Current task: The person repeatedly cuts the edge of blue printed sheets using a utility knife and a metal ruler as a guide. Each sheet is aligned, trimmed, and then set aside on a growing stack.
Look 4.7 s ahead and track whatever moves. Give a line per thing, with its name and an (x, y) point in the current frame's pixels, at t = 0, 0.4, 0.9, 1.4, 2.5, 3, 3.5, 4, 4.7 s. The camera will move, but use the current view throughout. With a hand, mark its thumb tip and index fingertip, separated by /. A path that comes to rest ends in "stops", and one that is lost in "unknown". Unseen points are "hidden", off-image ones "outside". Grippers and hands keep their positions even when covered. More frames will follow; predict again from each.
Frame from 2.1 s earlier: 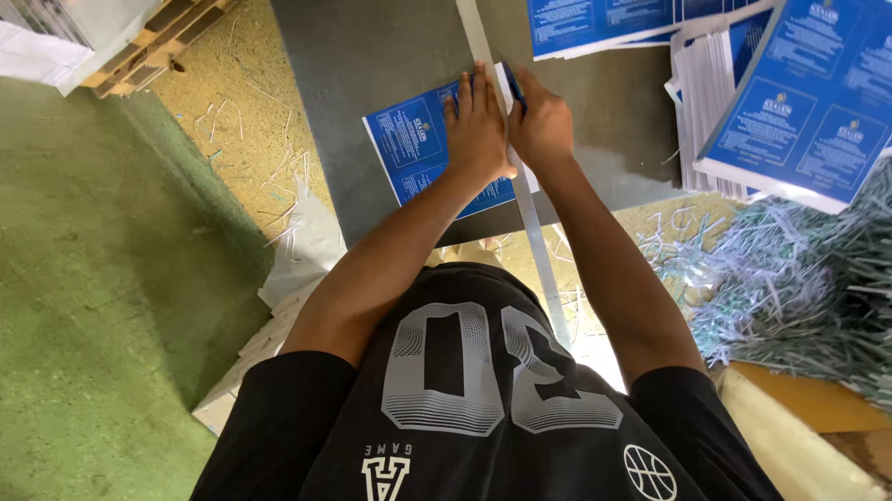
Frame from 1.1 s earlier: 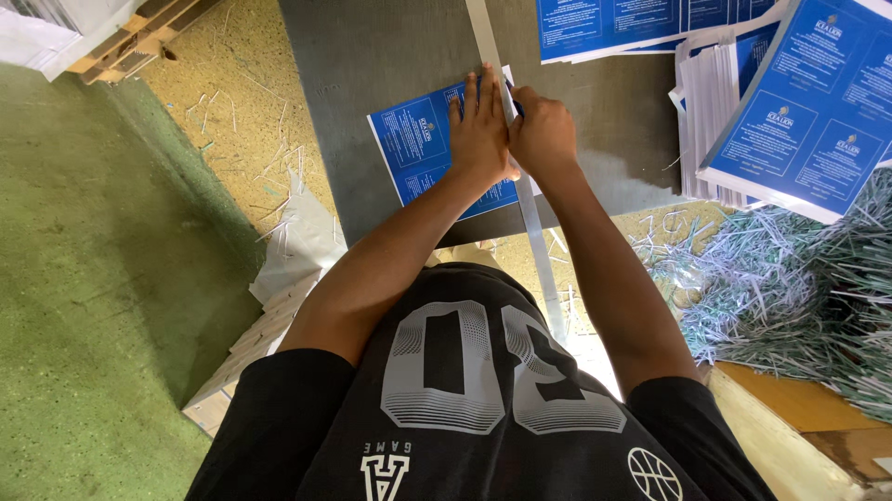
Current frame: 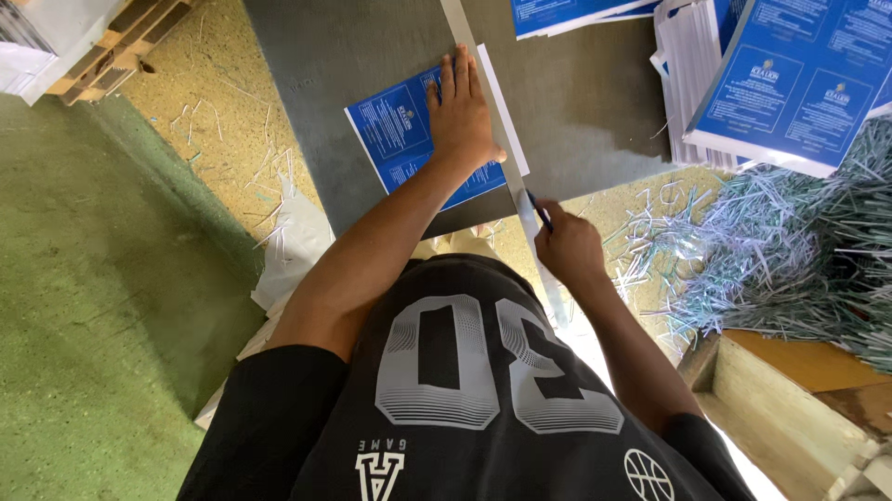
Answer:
long metal ruler: (502, 143) (503, 143) (503, 143) (502, 137) (467, 97) (519, 70) (700, 43) (816, 124) (863, 147)
blue utility knife: (541, 214) (503, 82) (495, 84) (529, 188) (528, 233) (582, 264) (656, 291) (696, 336) (718, 333)
blue printed sheet: (429, 135) (431, 138) (429, 139) (429, 137) (422, 174) (334, 177) outside outside outside
left hand: (506, 158)/(471, 57) (510, 155)/(473, 57) (512, 153)/(475, 60) (512, 158)/(474, 58) (480, 158)/(446, 74) (302, 173)/(275, 163) outside outside (727, 133)/(770, 84)
right hand: (549, 226)/(539, 204) (514, 93)/(501, 73) (503, 89)/(490, 73) (541, 200)/(528, 187) (532, 236)/(543, 217) (578, 250)/(590, 232) (647, 271)/(672, 257) (691, 315)/(715, 307) (718, 309)/(746, 302)

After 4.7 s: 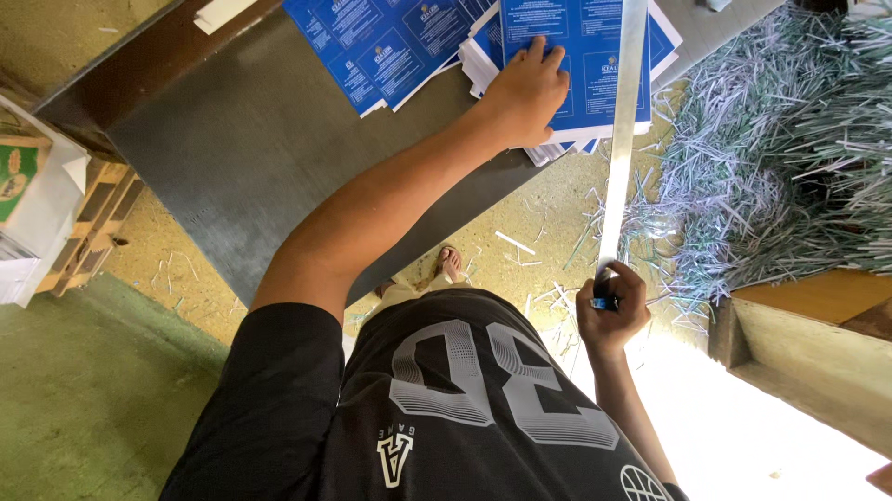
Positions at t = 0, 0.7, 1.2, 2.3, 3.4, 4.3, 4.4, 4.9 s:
long metal ruler: (626, 106) (641, 104) (642, 116) (380, 171) (370, 200) stops
blue utility knife: (602, 301) (608, 313) (613, 321) (462, 294) (435, 258) stops
blue printed sheet: (576, 58) (582, 39) (579, 14) (329, 216) (323, 215) stops
left hand: (549, 130)/(557, 82) (542, 91)/(541, 107) (542, 65)/(528, 66) (368, 214)/(336, 166) (373, 196)/(326, 151) (378, 202)/(328, 149) stops
right hand: (596, 279)/(610, 265) (601, 291)/(616, 277) (604, 297)/(618, 285) (452, 284)/(459, 274) (416, 257)/(424, 269) stops

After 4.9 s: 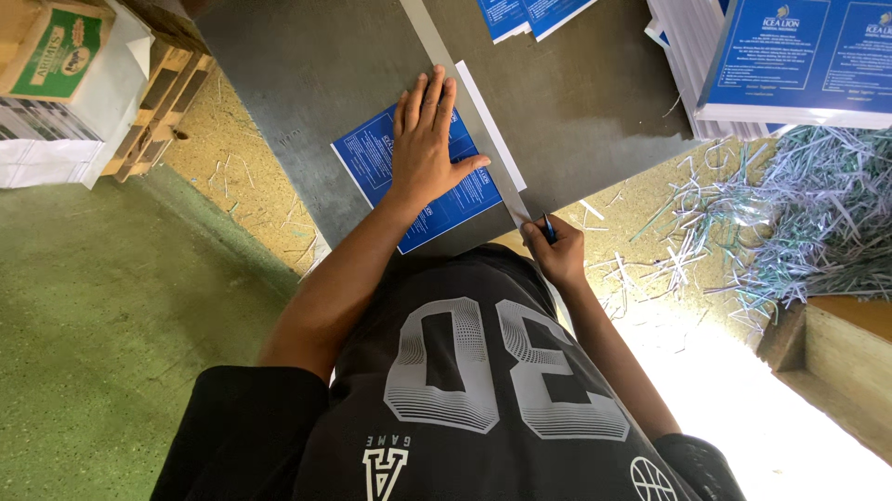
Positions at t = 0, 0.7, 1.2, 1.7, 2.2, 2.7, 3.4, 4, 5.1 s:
blue utility knife: (548, 228) (547, 230) (550, 230) (550, 229) (549, 230) (563, 224) (474, 80) (472, 94) (529, 215)
right hand: (527, 226)/(528, 239) (527, 226)/(526, 239) (528, 226)/(527, 239) (528, 225)/(527, 239) (528, 226)/(527, 234) (550, 218)/(558, 222) (485, 89)/(471, 74) (474, 106)/(469, 89) (537, 224)/(526, 208)

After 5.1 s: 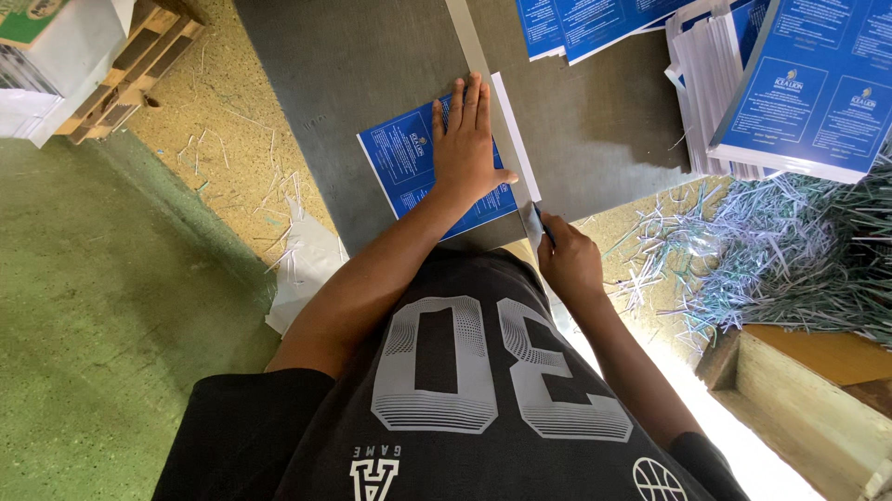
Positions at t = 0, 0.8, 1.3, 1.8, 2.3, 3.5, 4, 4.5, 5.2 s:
blue utility knife: (544, 227) (512, 95) (516, 123) (543, 218) (550, 209) (552, 197) (505, 81) (514, 133) (543, 229)
right hand: (550, 237)/(541, 220) (518, 104)/(509, 89) (515, 136)/(512, 123) (545, 226)/(542, 214) (552, 215)/(547, 201) (549, 203)/(554, 189) (516, 92)/(506, 74) (528, 148)/(513, 131) (552, 239)/(543, 229)

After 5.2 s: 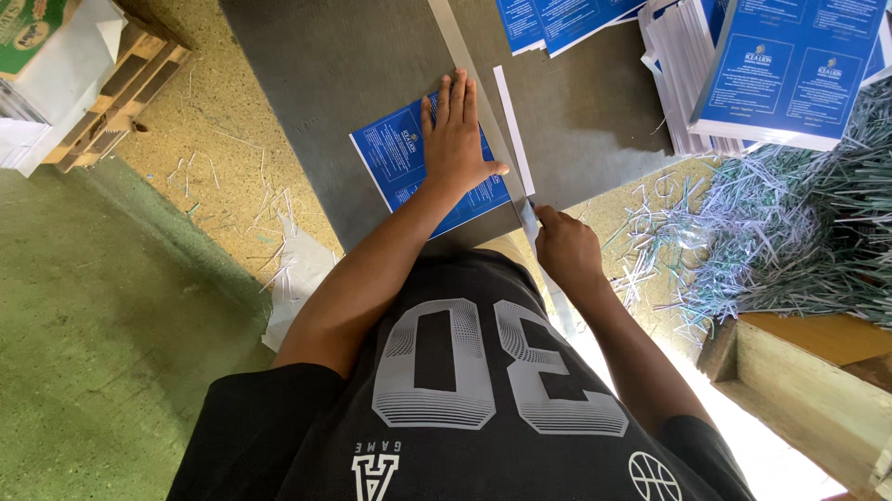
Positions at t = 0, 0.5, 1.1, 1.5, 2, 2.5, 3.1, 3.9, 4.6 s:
long metal ruler: (500, 153) (500, 152) (446, 117) (444, 120) (599, 65) (742, 78) (861, 114) (866, 118) (707, 88)
blue utility knife: (537, 216) (536, 214) (545, 238) (572, 257) (656, 271) (732, 310) (770, 313) (766, 315) (699, 294)
blue printed sheet: (431, 159) (431, 159) (420, 183) (358, 196) (461, 6) outside outside stops
blue printed sheet: (786, 49) (786, 49) (786, 49) (786, 49) (786, 49) (786, 49) (782, 41) (811, 34) (479, 132)
left hand: (511, 168)/(471, 80) (511, 167)/(471, 81) (448, 152)/(419, 101) (338, 198)/(313, 189) (433, 21)/(406, 13) (596, 21)/outside (699, 149)/(792, 52) (746, 82)/(721, 100) (417, 163)/(437, 147)
right hand: (546, 225)/(536, 216) (528, 216)/(536, 192) (541, 246)/(552, 237) (568, 257)/(582, 251) (642, 263)/(657, 263) (712, 287)/(726, 305) (756, 290)/(769, 309) (749, 296)/(763, 310) (681, 281)/(695, 274)

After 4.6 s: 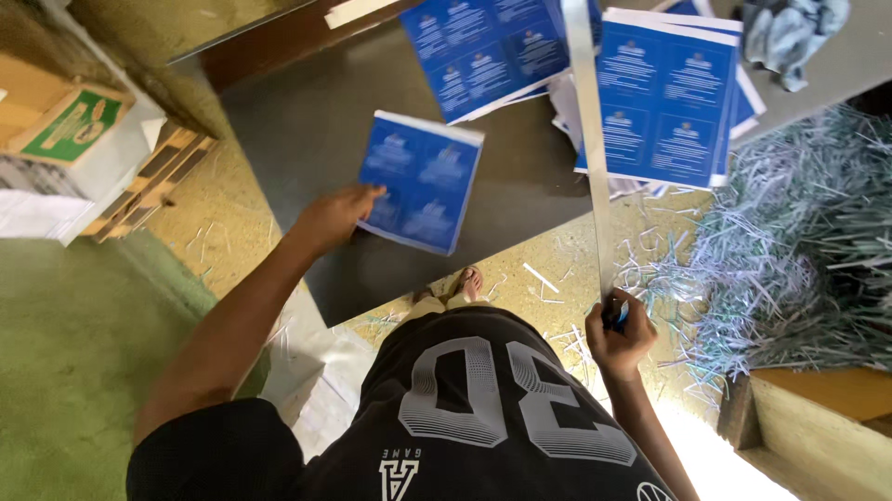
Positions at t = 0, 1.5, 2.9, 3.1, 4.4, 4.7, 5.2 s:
long metal ruler: (592, 136) (423, 197) (428, 205) stops
blue utility knife: (619, 315) (477, 275) (478, 261) (478, 260) (490, 222) (418, 150) (401, 145)
blue printed sheet: (418, 182) (374, 206) stops
left hand: (363, 208)/(378, 194) (424, 191)/(394, 149) (429, 198)/(395, 147) (429, 199)/(394, 146) (437, 215)/(391, 144) stops
right hand: (603, 303)/(612, 295) (468, 276)/(473, 275) (464, 268)/(481, 286) (464, 269)/(478, 284) (487, 231)/(492, 216) (430, 160)/(420, 159) (406, 147)/(408, 153)

